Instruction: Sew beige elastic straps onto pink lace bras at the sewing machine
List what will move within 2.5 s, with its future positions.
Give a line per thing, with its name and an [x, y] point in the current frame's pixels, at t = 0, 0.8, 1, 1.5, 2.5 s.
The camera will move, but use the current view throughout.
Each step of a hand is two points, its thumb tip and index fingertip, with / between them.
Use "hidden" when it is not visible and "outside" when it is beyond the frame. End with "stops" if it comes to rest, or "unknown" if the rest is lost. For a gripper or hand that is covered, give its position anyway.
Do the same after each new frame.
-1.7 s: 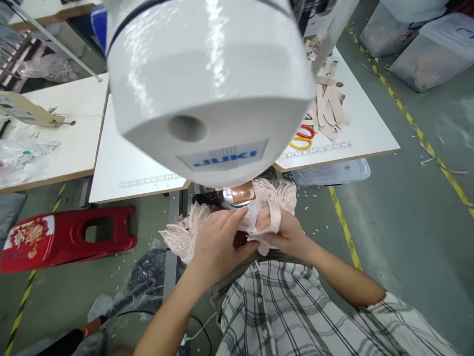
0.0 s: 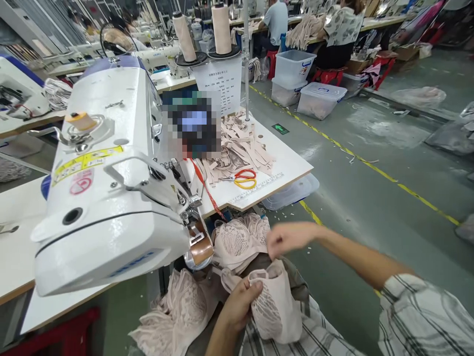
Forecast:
pink lace bra: [273, 302] [249, 327] [248, 354] [221, 348] [227, 328]
beige elastic strap: hidden [241, 178] [238, 201] [233, 247] [219, 269]
left hand: [265, 283]/[274, 287] [239, 306]/[228, 315] [243, 319]/[237, 326] [222, 292]/[217, 315] [212, 282]/[214, 303]
right hand: [266, 247]/[266, 248] [251, 201]/[253, 201] [250, 303]/[244, 297] [240, 219]/[243, 217] [214, 286]/[215, 292]

